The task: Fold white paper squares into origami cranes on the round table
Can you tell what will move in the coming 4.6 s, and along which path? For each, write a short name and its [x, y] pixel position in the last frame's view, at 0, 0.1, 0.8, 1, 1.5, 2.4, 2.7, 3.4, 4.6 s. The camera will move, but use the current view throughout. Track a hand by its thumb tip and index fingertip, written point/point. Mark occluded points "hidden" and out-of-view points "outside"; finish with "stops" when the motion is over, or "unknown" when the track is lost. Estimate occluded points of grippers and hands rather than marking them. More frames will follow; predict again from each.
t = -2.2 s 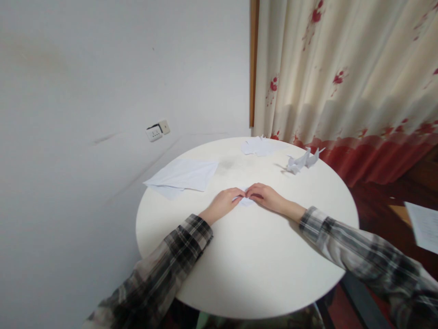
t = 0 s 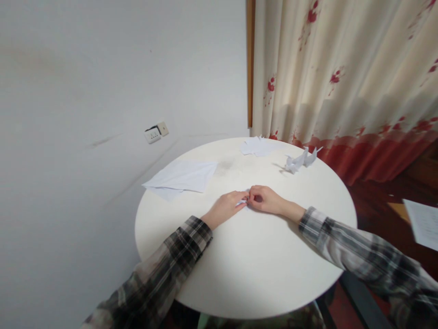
white origami paper: [245, 199] [246, 197] [237, 185] [237, 187] [244, 199] [239, 196] [242, 197] [242, 205] [240, 205]
left hand: [246, 205]/[249, 199] [246, 205]/[250, 200] [229, 184]/[231, 181] [232, 187]/[230, 183] [242, 193]/[242, 194] [243, 198]/[241, 189] [249, 205]/[244, 193] [249, 210]/[250, 197] [248, 207]/[248, 196]
right hand: [250, 202]/[253, 205] [249, 200]/[253, 204] [269, 172]/[267, 172] [256, 183]/[258, 184] [249, 196]/[253, 194] [248, 199]/[248, 199] [248, 201]/[249, 200] [250, 195]/[244, 194] [248, 199]/[243, 197]

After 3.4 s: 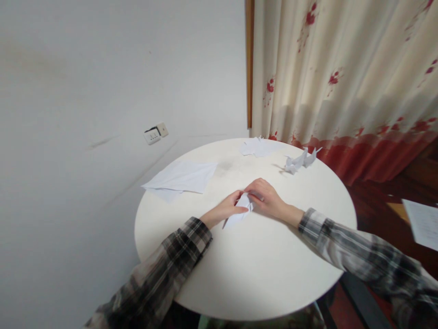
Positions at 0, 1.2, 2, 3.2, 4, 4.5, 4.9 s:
white origami paper: [241, 207] [240, 206] [241, 204] [237, 211] [234, 213] [244, 204] [244, 203]
left hand: [249, 211]/[249, 197] [247, 208]/[248, 196] [247, 209]/[249, 199] [243, 202]/[245, 204] [240, 202]/[243, 203] [238, 205]/[244, 203] [243, 207]/[243, 203]
right hand: [249, 196]/[243, 195] [247, 200]/[242, 198] [247, 200]/[246, 201] [250, 206]/[246, 208] [247, 211]/[244, 214] [253, 207]/[248, 207] [250, 205]/[248, 203]

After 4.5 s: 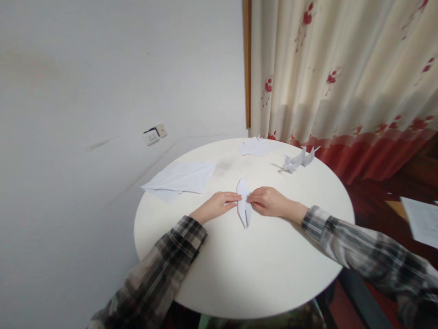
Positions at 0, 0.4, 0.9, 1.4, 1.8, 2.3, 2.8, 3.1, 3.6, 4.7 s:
left hand: [238, 203]/[244, 201] [242, 206]/[243, 202] [244, 216]/[244, 194] [244, 225]/[243, 191] [243, 204]/[245, 197] [243, 206]/[243, 190] [243, 209]/[243, 185] [239, 206]/[242, 189] [235, 198]/[240, 200] [245, 208]/[248, 197]
right hand: [253, 205]/[248, 205] [249, 204]/[248, 202] [247, 219]/[245, 199] [247, 230]/[242, 199] [245, 204]/[245, 204] [247, 207]/[243, 192] [246, 210]/[240, 187] [246, 204]/[245, 189] [249, 195]/[251, 200] [258, 200]/[246, 198]

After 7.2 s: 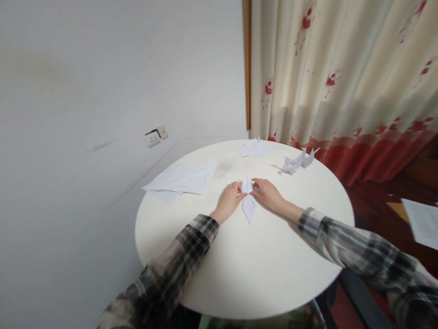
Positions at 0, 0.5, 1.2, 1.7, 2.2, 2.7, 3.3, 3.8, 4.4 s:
white origami paper: [248, 198] [250, 199] [251, 200] [250, 199] [248, 194] [247, 189] [244, 191] [246, 192] [247, 194]
left hand: [246, 194]/[242, 191] [248, 195]/[243, 192] [248, 194]/[242, 192] [251, 198]/[247, 194] [247, 194]/[246, 193] [246, 192]/[241, 178] [246, 189]/[244, 187] [246, 188]/[242, 191] [247, 188]/[238, 186]
right hand: [251, 193]/[251, 181] [251, 190]/[253, 191] [252, 191]/[254, 190] [254, 189]/[254, 183] [254, 186]/[255, 185] [250, 189]/[255, 183] [249, 190]/[251, 187] [249, 188]/[252, 190] [249, 189]/[257, 186]

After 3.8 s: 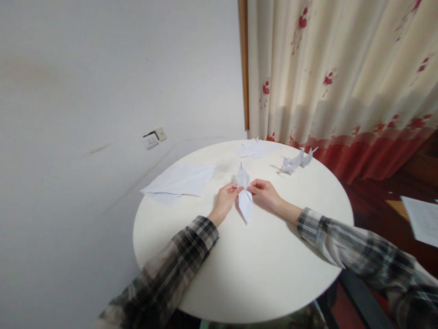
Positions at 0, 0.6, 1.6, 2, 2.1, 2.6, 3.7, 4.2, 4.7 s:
white origami paper: [244, 192] [245, 194] [244, 194] [247, 196] [246, 197] [246, 191] [244, 180] [244, 180] [245, 185]

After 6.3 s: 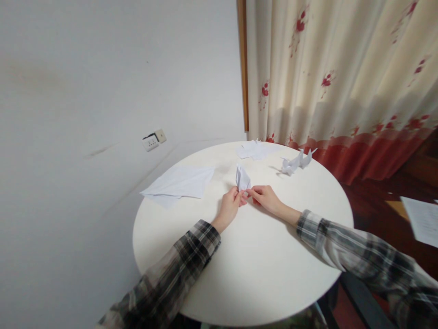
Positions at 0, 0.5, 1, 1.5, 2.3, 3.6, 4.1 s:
white origami paper: [243, 180] [246, 182] [245, 183] [247, 185] [245, 183] [245, 189] [248, 190]
left hand: [245, 190]/[244, 196] [248, 194]/[247, 201] [247, 192]/[245, 200] [249, 193]/[245, 202] [244, 191]/[248, 192] [250, 197]/[248, 194] [249, 203]/[247, 205]
right hand: [248, 190]/[250, 200] [250, 192]/[256, 199] [249, 192]/[251, 200] [245, 201]/[247, 200] [249, 192]/[249, 197] [248, 192]/[253, 193] [244, 198]/[244, 193]

